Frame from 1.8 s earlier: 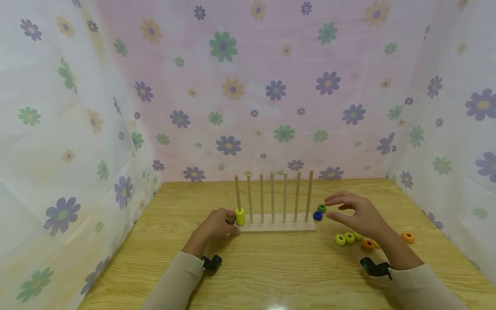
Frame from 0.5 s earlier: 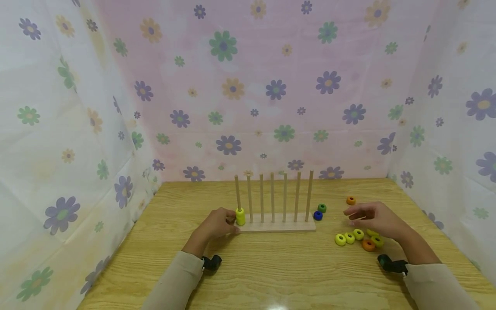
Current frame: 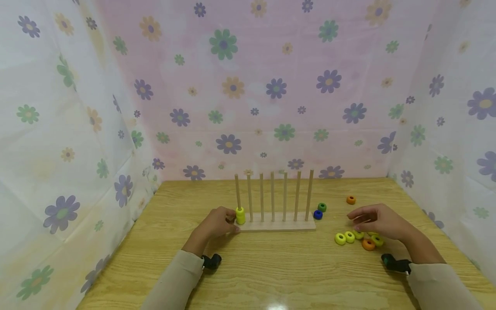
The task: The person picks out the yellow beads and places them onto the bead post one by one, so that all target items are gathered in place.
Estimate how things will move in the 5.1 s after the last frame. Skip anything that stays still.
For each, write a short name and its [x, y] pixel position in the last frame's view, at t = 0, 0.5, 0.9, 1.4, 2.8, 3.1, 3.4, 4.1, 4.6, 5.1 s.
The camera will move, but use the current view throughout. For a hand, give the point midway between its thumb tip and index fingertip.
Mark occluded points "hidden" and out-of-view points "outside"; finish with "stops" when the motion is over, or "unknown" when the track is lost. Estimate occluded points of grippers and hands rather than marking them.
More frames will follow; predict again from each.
yellow bead: [372, 233] [372, 233] [372, 230] [362, 226] [355, 224] [357, 221] [357, 220] [353, 215] [346, 205] [340, 201]
right hand: [358, 222] [371, 222] [371, 225] [364, 224] [359, 223] [360, 222] [360, 221] [355, 215] [349, 206] [343, 202]

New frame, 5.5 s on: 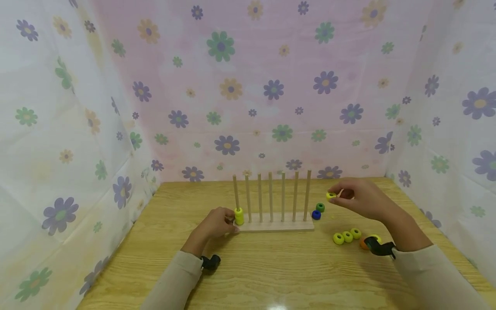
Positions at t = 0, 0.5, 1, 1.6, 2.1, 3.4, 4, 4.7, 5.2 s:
yellow bead: [331, 196] [317, 190] [303, 188] [289, 183] [276, 182] [248, 170] [237, 170] [233, 171] [232, 172]
right hand: [333, 199] [321, 194] [307, 191] [293, 186] [279, 185] [252, 171] [241, 171] [237, 172] [236, 173]

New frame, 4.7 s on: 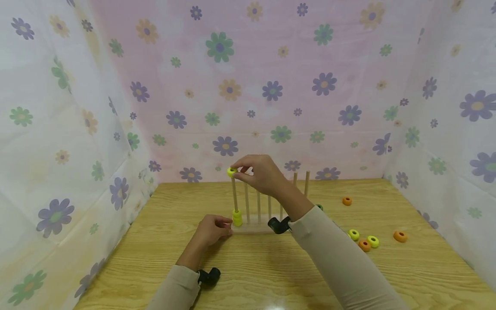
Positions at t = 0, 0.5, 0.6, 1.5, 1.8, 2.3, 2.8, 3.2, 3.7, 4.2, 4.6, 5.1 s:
yellow bead: [232, 172] [231, 173] [230, 173] [231, 176] [232, 178] [232, 180] [236, 208] stops
right hand: [236, 173] [235, 174] [234, 174] [235, 178] [237, 181] [237, 181] [237, 181] [250, 183] [288, 192] [320, 205] [335, 213] [347, 226]

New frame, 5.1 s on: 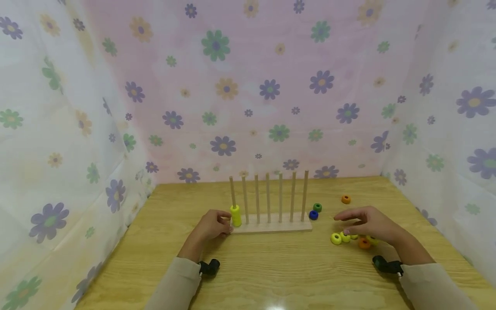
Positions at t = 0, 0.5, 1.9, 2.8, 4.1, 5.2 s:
yellow bead: [374, 240] [374, 240] [369, 235] [364, 225] [349, 193] [337, 181]
right hand: [346, 224] [362, 228] [370, 234] [367, 219] [353, 194] [339, 182]

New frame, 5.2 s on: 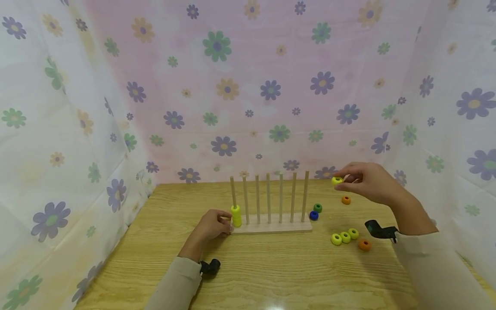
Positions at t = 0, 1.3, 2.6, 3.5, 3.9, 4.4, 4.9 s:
yellow bead: [337, 182] [294, 170] [252, 169] [237, 173] stops
right hand: [339, 183] [299, 171] [257, 171] [241, 175] stops

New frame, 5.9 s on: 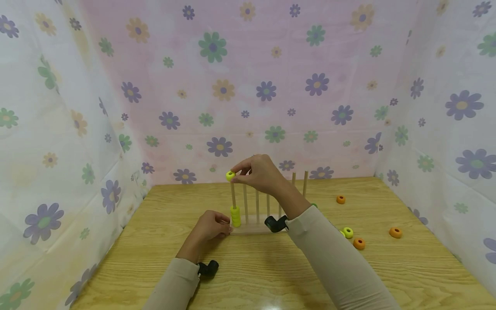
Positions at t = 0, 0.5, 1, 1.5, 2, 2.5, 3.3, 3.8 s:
yellow bead: [230, 176] [230, 176] [230, 181] [235, 204] stops
right hand: [235, 178] [235, 179] [235, 179] [235, 179] [237, 180] [243, 184] [266, 196] [283, 203]

